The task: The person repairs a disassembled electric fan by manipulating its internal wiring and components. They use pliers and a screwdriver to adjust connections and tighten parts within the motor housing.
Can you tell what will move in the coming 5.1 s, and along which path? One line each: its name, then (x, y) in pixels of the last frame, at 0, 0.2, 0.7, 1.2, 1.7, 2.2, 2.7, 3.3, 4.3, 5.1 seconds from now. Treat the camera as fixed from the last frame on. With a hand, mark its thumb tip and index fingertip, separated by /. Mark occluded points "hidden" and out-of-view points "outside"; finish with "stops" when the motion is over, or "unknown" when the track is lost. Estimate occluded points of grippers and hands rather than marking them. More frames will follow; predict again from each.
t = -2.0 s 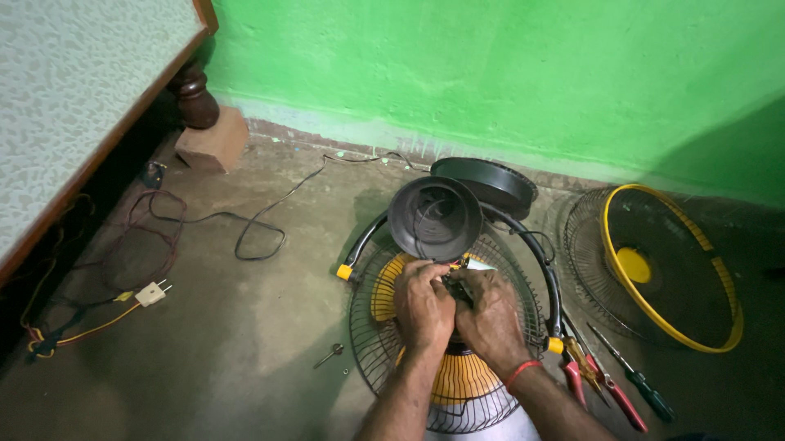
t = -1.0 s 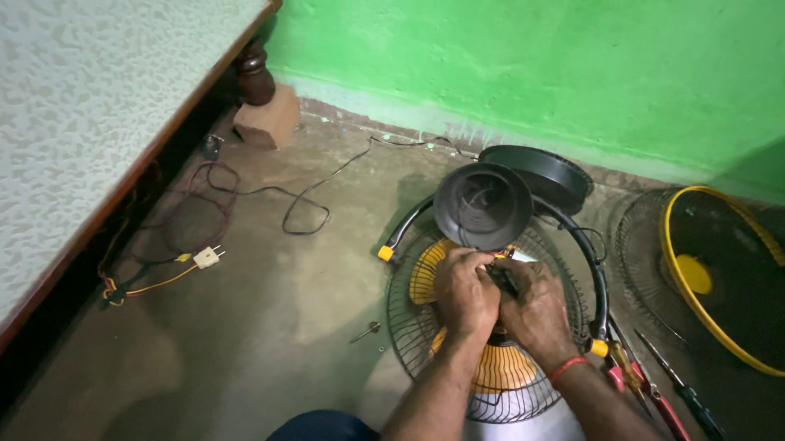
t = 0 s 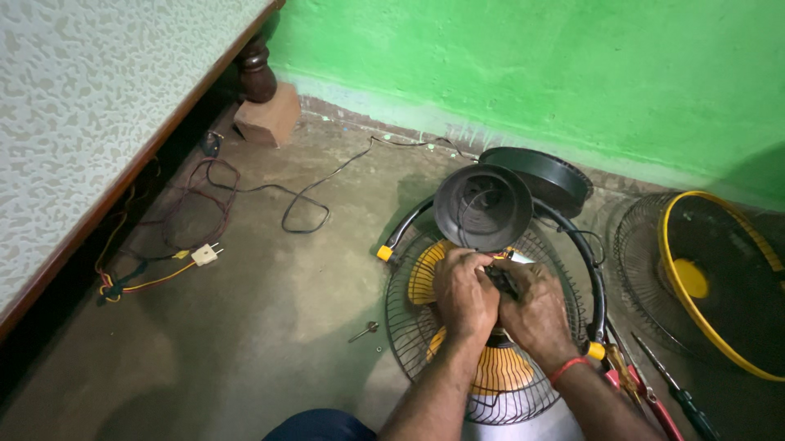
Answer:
right hand: (501, 288)/(498, 263) (506, 292)/(499, 263) (503, 291)/(499, 264) (506, 293)/(499, 266) (500, 292)/(497, 265) (510, 306)/(512, 270) stops

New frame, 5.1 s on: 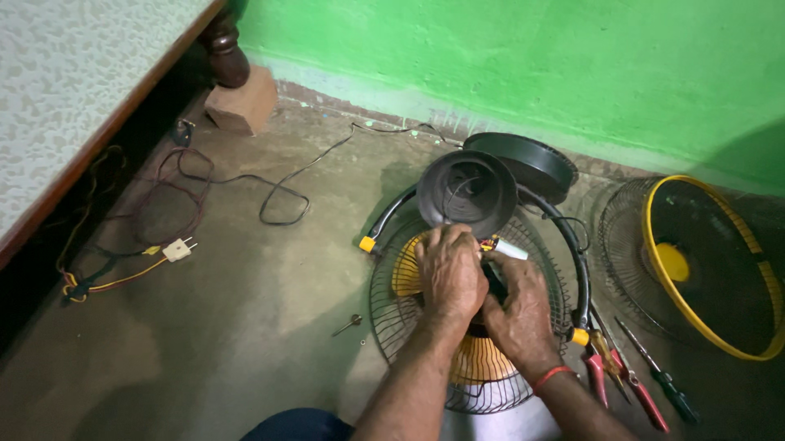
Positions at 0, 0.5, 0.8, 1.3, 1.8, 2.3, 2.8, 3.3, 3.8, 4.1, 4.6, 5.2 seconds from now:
left hand: (473, 251)/(473, 243) (477, 256)/(474, 248) (470, 253)/(472, 245) (477, 254)/(475, 247) (472, 251)/(477, 246) (475, 247)/(474, 239) (477, 253)/(474, 246) (470, 252)/(476, 245) (473, 254)/(475, 247) (471, 255)/(475, 254) (472, 270)/(465, 248) (466, 273)/(462, 246)
right hand: (490, 295)/(492, 253) (491, 298)/(493, 256) (487, 298)/(490, 255) (490, 298)/(492, 255) (490, 297)/(490, 252) (489, 292)/(493, 250) (490, 296)/(492, 254) (485, 300)/(487, 256) (489, 298)/(492, 253) (486, 297)/(487, 256) (495, 266)/(486, 251) (472, 250)/(484, 252)

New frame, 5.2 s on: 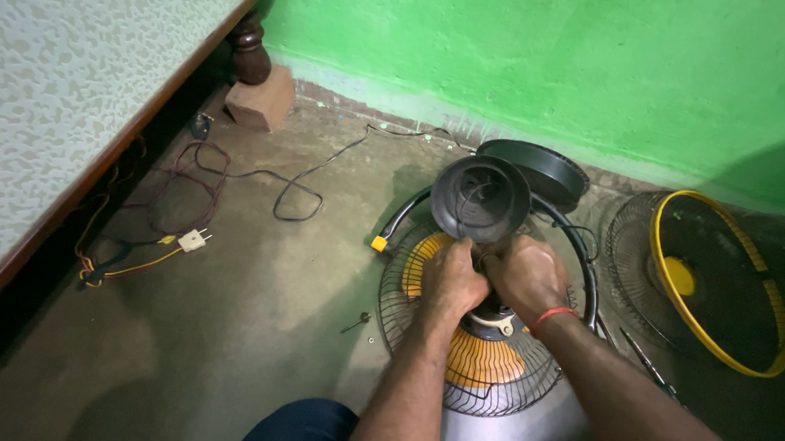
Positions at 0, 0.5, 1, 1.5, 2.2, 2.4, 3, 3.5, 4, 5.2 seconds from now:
dark metal fan motor assembly: (488, 287) (485, 287) (484, 287) (485, 287) (504, 282) stops
left hand: (476, 276)/(473, 249) (472, 283)/(469, 259) (467, 278)/(468, 256) (471, 273)/(469, 238) (505, 300)/(501, 271) (506, 305)/(502, 269) (501, 307)/(505, 269) (498, 298)/(505, 270) (508, 309)/(514, 288) (505, 313)/(513, 291)
right hand: (484, 253)/(495, 256) (485, 249)/(498, 257) (478, 246)/(495, 251) (485, 246)/(497, 255) (529, 305)/(522, 292) (528, 302)/(523, 290) (526, 298)/(532, 296) (524, 297)/(531, 295) (523, 295)/(527, 298) (514, 304)/(528, 287)

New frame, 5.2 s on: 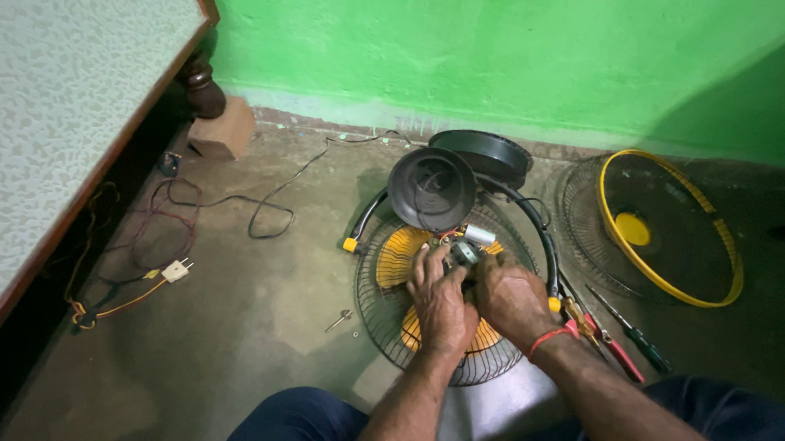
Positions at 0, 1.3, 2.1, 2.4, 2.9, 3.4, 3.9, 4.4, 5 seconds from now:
left hand: (463, 296)/(467, 275) (466, 287)/(476, 280) (477, 289)/(482, 287) (481, 290)/(479, 285) (481, 287)/(479, 287) (477, 297)/(475, 288) stops
right hand: (471, 287)/(481, 269) (482, 287)/(479, 279) stops

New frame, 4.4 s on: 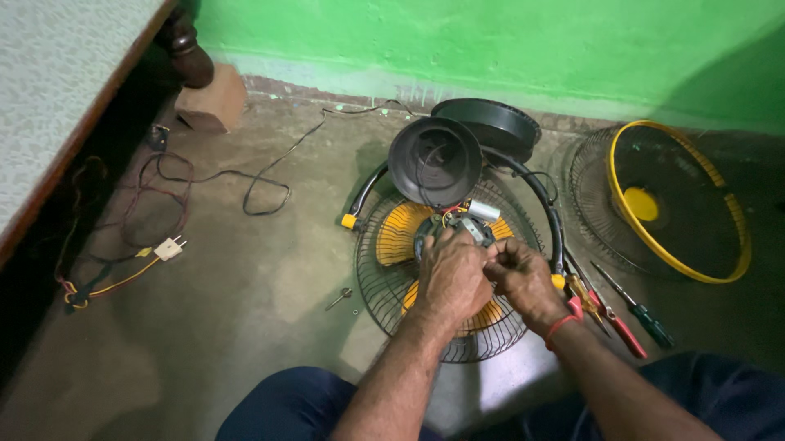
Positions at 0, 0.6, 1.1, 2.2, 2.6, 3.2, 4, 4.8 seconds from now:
left hand: (479, 276)/(482, 265) (476, 273)/(483, 264) (477, 269)/(483, 264) (475, 271)/(482, 263) (485, 262)/(485, 263) (479, 267)/(484, 261) (481, 272)/(481, 259) (471, 261)/(474, 245)

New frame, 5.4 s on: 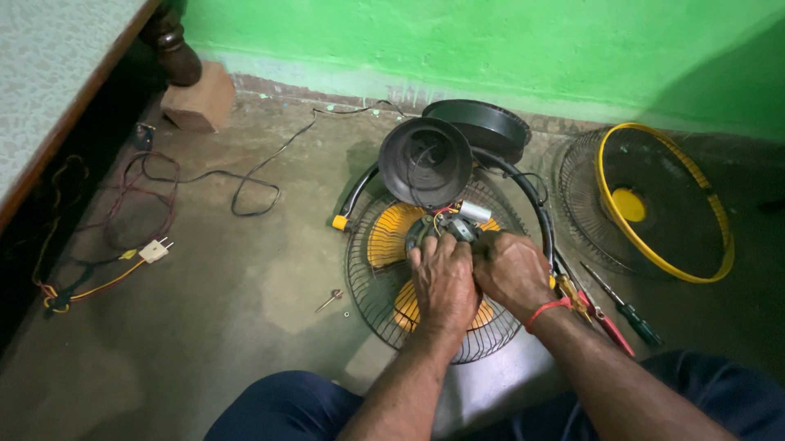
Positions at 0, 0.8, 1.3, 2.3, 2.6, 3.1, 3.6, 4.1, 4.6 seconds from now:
left hand: (464, 262)/(466, 251) (465, 259)/(465, 248) (462, 268)/(464, 251) (467, 268)/(463, 247) (468, 265)/(463, 247) (467, 261)/(467, 248) (470, 263)/(468, 249) (469, 261)/(472, 254) (493, 280)/(506, 254)
right hand: (475, 250)/(482, 251) (475, 257)/(474, 249) (478, 260)/(472, 244) (480, 262)/(470, 244) (485, 266)/(473, 251) (486, 265)/(476, 254) (491, 265)/(479, 255) (492, 268)/(480, 256) (512, 276)/(508, 258)

